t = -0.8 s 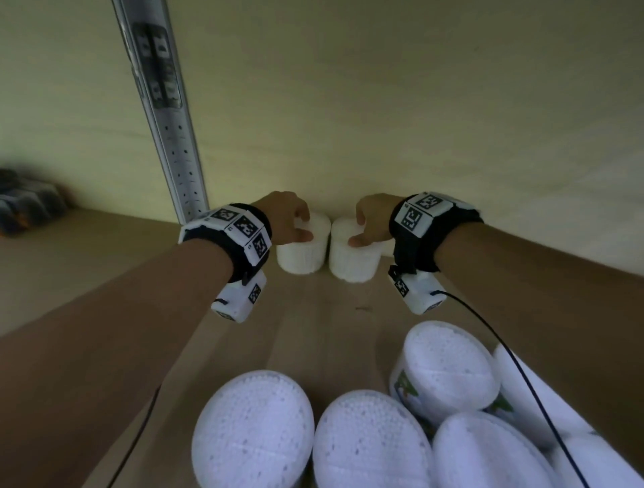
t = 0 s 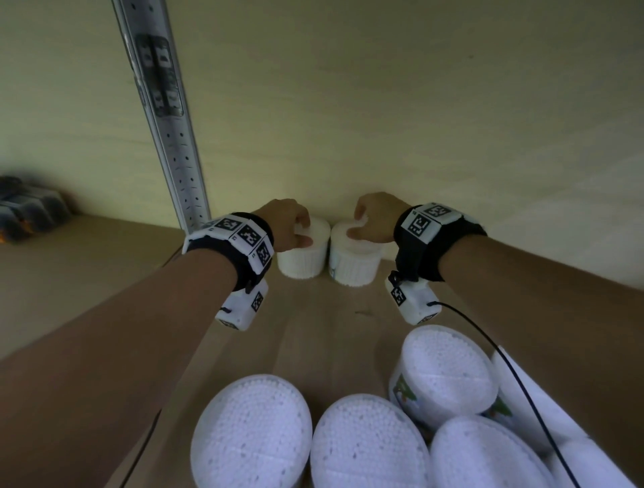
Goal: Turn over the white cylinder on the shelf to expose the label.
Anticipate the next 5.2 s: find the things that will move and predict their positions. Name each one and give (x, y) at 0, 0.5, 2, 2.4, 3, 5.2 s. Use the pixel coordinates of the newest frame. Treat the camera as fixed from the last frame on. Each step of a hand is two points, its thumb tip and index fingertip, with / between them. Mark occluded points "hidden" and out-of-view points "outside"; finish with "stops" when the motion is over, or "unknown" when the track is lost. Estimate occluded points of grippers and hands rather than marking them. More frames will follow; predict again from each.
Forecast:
left hand: (311, 239)/(305, 221) (311, 239)/(305, 222) (311, 239)/(307, 224) (285, 235)/(311, 231) (313, 234)/(311, 220) (312, 240)/(317, 226)
right hand: (349, 233)/(358, 219) (362, 245)/(353, 225) (348, 244)/(361, 228) unknown

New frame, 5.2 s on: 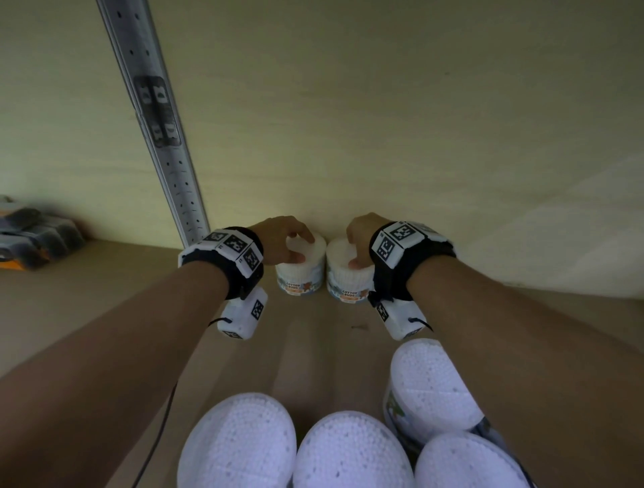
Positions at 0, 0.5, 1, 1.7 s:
white cylindrical cotton swab tub: (300, 268) (295, 288) (278, 332) (264, 375)
white cylindrical cotton swab tub: hidden hidden (341, 339) (340, 353)
left hand: (306, 256)/(312, 242) (300, 278)/(311, 260) (285, 324)/(299, 297) (269, 379)/(289, 343)

